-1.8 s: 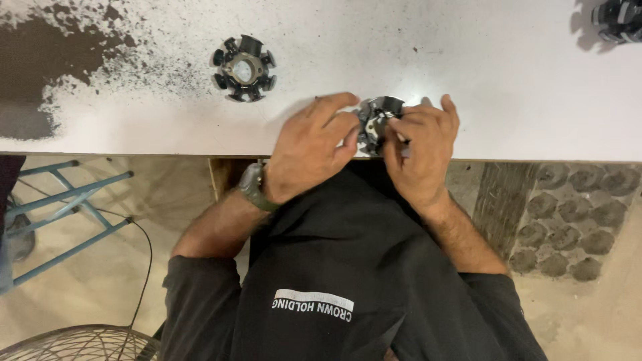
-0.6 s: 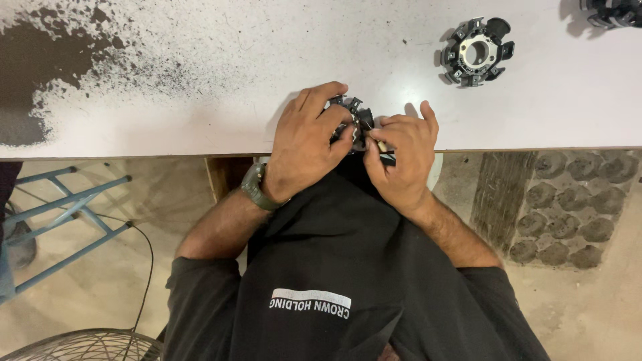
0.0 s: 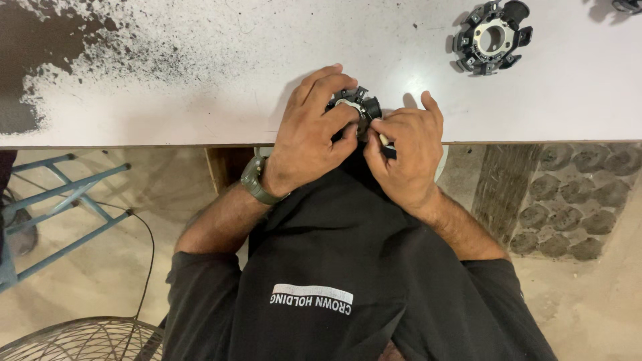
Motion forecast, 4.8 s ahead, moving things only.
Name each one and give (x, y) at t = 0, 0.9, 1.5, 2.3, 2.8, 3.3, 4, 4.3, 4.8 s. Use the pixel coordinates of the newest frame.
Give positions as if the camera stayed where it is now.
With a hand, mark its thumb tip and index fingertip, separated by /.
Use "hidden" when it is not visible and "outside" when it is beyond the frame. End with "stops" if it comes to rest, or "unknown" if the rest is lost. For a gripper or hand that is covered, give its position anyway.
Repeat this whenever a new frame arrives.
black stator ring with metal hub: (351, 115) (356, 116) (356, 114) (359, 116) (363, 116) (367, 117) (381, 113) (463, 85) (472, 85)
black stator ring with metal hub: hidden hidden hidden hidden hidden hidden hidden (65, 20) (156, 26)
small blade with taped grip: (383, 138) (386, 135) (391, 134) (393, 124) (386, 137) (386, 137) (399, 122) (483, 87) (498, 84)
left hand: (349, 126)/(350, 119) (355, 119)/(351, 115) (352, 118)/(349, 108) (352, 107)/(357, 94) (351, 107)/(356, 93) (349, 111)/(349, 102) (345, 146)/(344, 139) (120, 54)/(42, 18) (215, 58)/outside
right hand: (373, 131)/(379, 125) (377, 131)/(383, 126) (385, 128)/(389, 121) (382, 120)/(388, 112) (375, 124)/(380, 118) (374, 124)/(378, 119) (395, 114)/(398, 110) (478, 92)/(484, 85) (491, 93)/(507, 90)

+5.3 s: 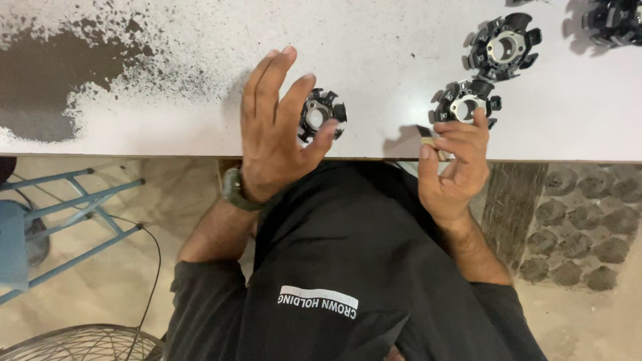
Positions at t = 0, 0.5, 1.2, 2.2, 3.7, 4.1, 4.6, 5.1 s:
black stator ring with metal hub: (318, 117) (332, 126) (336, 128) (335, 128) (333, 129) (341, 133) stops
small blade with taped grip: (427, 138) (364, 143) (362, 142) (362, 143) (381, 133) (371, 139) (364, 156) (359, 148)
left hand: (331, 117)/(313, 80) (336, 132)/(330, 116) (336, 138)/(333, 129) (335, 129)/(332, 124) (337, 130)/(345, 108) (327, 127)/(326, 119) (329, 124)/(329, 117) (330, 124)/(330, 115)
right hand: (424, 145)/(435, 142) (358, 142)/(361, 133) (356, 137)/(357, 129) (355, 139)/(357, 131) (380, 140)/(386, 132) (363, 136)/(367, 128) (353, 148)/(357, 144) (349, 142)/(353, 137)

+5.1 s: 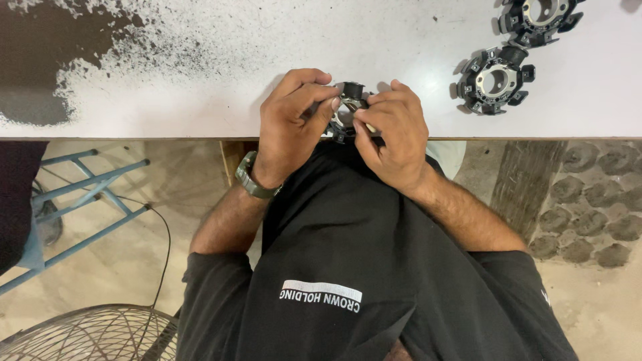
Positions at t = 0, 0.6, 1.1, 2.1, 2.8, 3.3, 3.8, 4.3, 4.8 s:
black stator ring with metal hub: (347, 111) (348, 111) (349, 109) (545, 29) outside stops
small blade with taped grip: (368, 126) (368, 127) (446, 126) (614, 125) outside (615, 74) (560, 75) (494, 88) (410, 110)
small black coil bobbin: hidden hidden hidden hidden hidden hidden hidden (332, 73) (343, 97)
bunch of small black coil bobbins: hidden hidden hidden outside outside outside outside (367, 22) (367, 22)
left hand: (336, 100)/(337, 89) (332, 111)/(331, 104) (323, 104)/(323, 98) (521, 82)/outside (583, 98)/(619, 41) unknown
right hand: (357, 119)/(361, 114) (356, 119)/(360, 113) (357, 115)/(355, 109) (610, 139)/(628, 139) outside (610, 92)/(627, 86) (557, 89)/(577, 84) (496, 99)/(514, 89) (410, 124)/(402, 116)

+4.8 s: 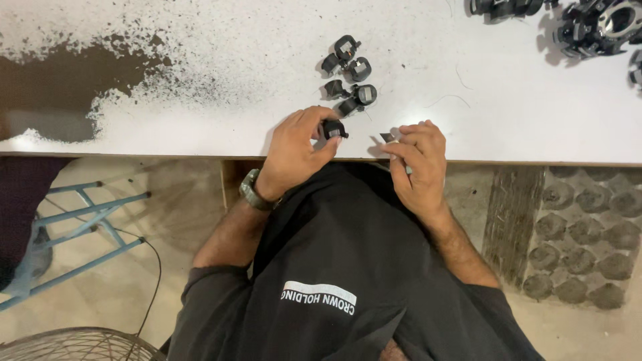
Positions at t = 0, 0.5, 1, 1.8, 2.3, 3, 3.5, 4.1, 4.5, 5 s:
small blade with taped grip: (390, 141) (381, 122) (382, 126) (379, 175) (379, 173) (376, 174) (370, 164) (385, 130) (386, 133) (384, 138)
small black coil bobbin: (333, 129) (365, 140) (367, 142) (368, 145) (368, 141) (368, 143) (366, 143) (367, 141) (369, 143) (369, 149)
left hand: (340, 138)/(333, 115) (358, 149)/(351, 143) (353, 153)/(359, 140) (357, 155)/(356, 149) (355, 156)/(355, 149) (355, 154)/(353, 148) (354, 156)/(353, 151) (350, 146)/(358, 129) (347, 155)/(349, 149) (351, 154)/(350, 148)
right hand: (391, 153)/(384, 146) (368, 155)/(374, 131) (363, 155)/(373, 133) (371, 167)/(376, 165) (372, 166)/(375, 162) (370, 165)/(374, 164) (371, 163)/(370, 166) (368, 156)/(377, 138) (366, 159)/(378, 143) (364, 165)/(377, 147)

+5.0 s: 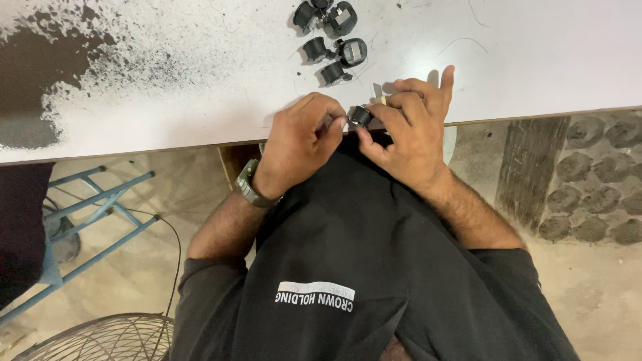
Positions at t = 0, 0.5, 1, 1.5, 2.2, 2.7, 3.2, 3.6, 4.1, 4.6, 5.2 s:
small blade with taped grip: (379, 95) (377, 141) (375, 134) (421, 88) (375, 90) (372, 138) (369, 140) (366, 139) (361, 136) (368, 116) (377, 91)
small black coil bobbin: (359, 116) (360, 118) (363, 118) (446, 40) stops
small black coil bobbin: (333, 73) (333, 73) (333, 73) (335, 80) (351, 108) (350, 112) (351, 112) (354, 111) (348, 109) (346, 108) (353, 110)
left hand: (341, 121)/(339, 115) (352, 126)/(343, 122) (355, 127)/(348, 121) (339, 90)/(338, 63) (335, 116)/(341, 97) (340, 124)/(340, 119) (340, 127)/(337, 121) (344, 127)/(343, 124) (340, 122)/(338, 119) (333, 120)/(332, 113) (337, 115)/(335, 107)
right hand: (359, 130)/(371, 108) (370, 138)/(372, 134) (372, 134)/(374, 134) (419, 109)/(411, 99) (352, 119)/(366, 101) (364, 132)/(365, 128) (362, 132)/(364, 131) (361, 131)/(364, 131) (361, 134)/(362, 137) (361, 128)/(355, 131) (355, 126)/(365, 102)

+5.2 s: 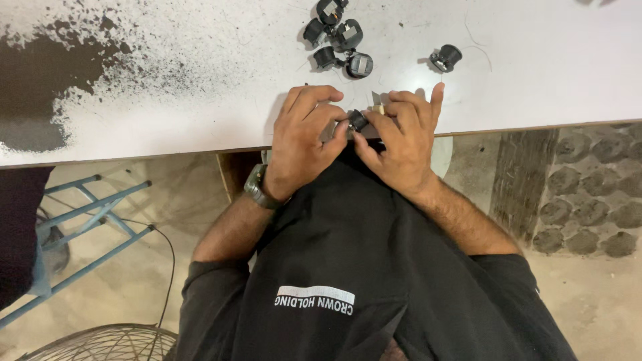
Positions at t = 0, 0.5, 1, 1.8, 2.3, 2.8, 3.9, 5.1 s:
small blade with taped grip: (378, 103) (373, 109) (374, 108) (379, 106) (375, 151) (440, 95) (361, 96) (380, 97)
small black coil bobbin: (356, 120) (353, 126) (352, 127) (356, 126) (364, 126) (439, 65) stops
small black coil bobbin: (359, 65) (359, 65) (359, 65) (359, 65) (359, 65) (359, 65) (339, 118) (358, 115)
left hand: (341, 125)/(339, 117) (341, 133)/(343, 126) (335, 133)/(335, 128) (338, 132)/(334, 125) (344, 136)/(342, 129) (370, 91)/(353, 60) (329, 129)/(328, 117) (354, 138)/(341, 120)
right hand: (357, 136)/(367, 114) (354, 141)/(365, 118) (353, 142)/(364, 121) (360, 142)/(369, 120) (369, 144)/(370, 143) (434, 103)/(438, 95) (349, 132)/(353, 110) (354, 129)/(372, 106)

